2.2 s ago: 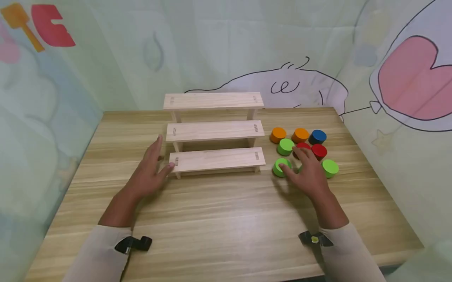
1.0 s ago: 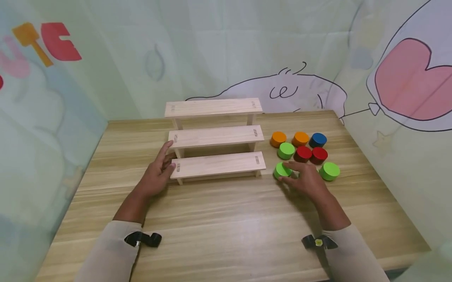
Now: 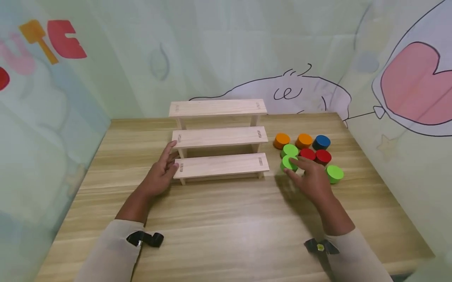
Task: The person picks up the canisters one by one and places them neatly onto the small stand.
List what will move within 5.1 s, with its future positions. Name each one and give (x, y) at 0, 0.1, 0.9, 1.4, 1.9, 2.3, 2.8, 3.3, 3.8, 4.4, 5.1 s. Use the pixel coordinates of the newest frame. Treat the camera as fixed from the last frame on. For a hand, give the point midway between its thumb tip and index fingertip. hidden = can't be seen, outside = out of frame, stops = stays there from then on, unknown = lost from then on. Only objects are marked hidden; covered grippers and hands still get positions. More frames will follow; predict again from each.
green round canister: (289, 164) (290, 160) (254, 122) (221, 105) (193, 99) (187, 100) stops
right hand: (278, 163) (279, 159) (244, 123) (212, 106) (184, 99) (179, 100) (177, 102) (177, 104) (180, 101) (193, 111) (231, 136)

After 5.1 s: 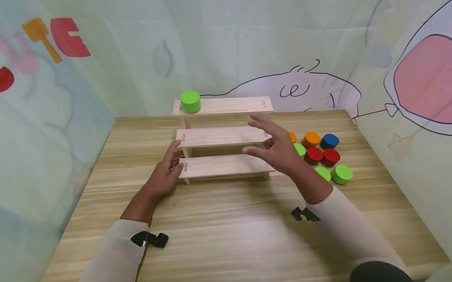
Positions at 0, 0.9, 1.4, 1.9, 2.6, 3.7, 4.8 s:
green round canister: (322, 175) (322, 175) (322, 175) (320, 176) (319, 176) (323, 166) (319, 149)
right hand: (237, 135) (291, 158) (311, 159) (311, 171) (308, 176) (313, 166) (311, 152)

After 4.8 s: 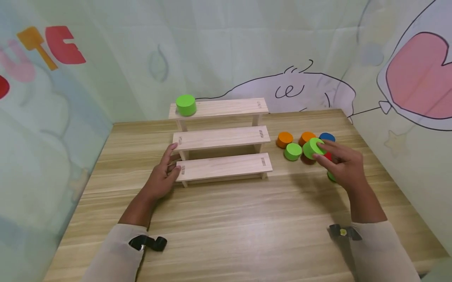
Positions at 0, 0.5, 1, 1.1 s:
green round canister: (314, 148) (301, 118) (274, 97) (268, 94)
right hand: (307, 152) (292, 119) (265, 97) (258, 95)

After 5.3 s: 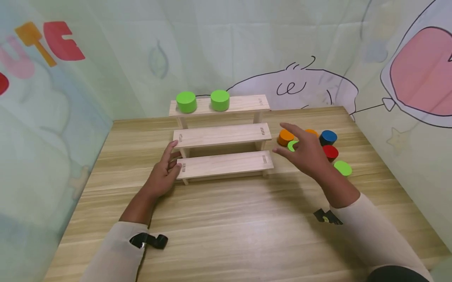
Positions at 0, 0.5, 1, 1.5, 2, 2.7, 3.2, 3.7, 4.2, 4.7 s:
green round canister: (342, 169) (342, 169) (342, 169) (342, 169) (340, 170) (340, 169) (340, 169) (343, 163) (336, 156) (328, 145)
right hand: (268, 136) (290, 145) (318, 150) (327, 161) (330, 168) (330, 171) (330, 169) (334, 163) (330, 157) (323, 146)

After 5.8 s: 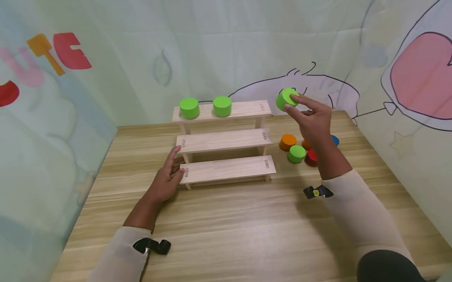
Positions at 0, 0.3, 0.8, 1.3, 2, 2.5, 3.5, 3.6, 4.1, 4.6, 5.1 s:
green round canister: (287, 99) (273, 100) (259, 101) (255, 103) stops
right hand: (280, 102) (265, 102) (251, 102) (245, 104) (244, 105) (249, 102) (269, 117) (271, 119) (279, 131) (284, 136) (284, 146)

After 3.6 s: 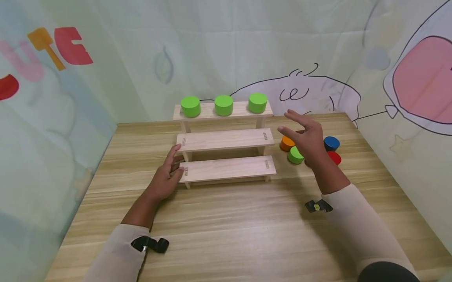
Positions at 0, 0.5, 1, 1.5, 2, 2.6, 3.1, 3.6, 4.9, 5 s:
green round canister: (296, 155) (296, 155) (296, 155) (296, 155) (297, 155) (296, 155) (296, 154) (297, 155) (298, 143) (298, 142)
right hand: (273, 120) (280, 132) (285, 137) (285, 147) (285, 151) (284, 154) (285, 156) (285, 156) (287, 143) (287, 142)

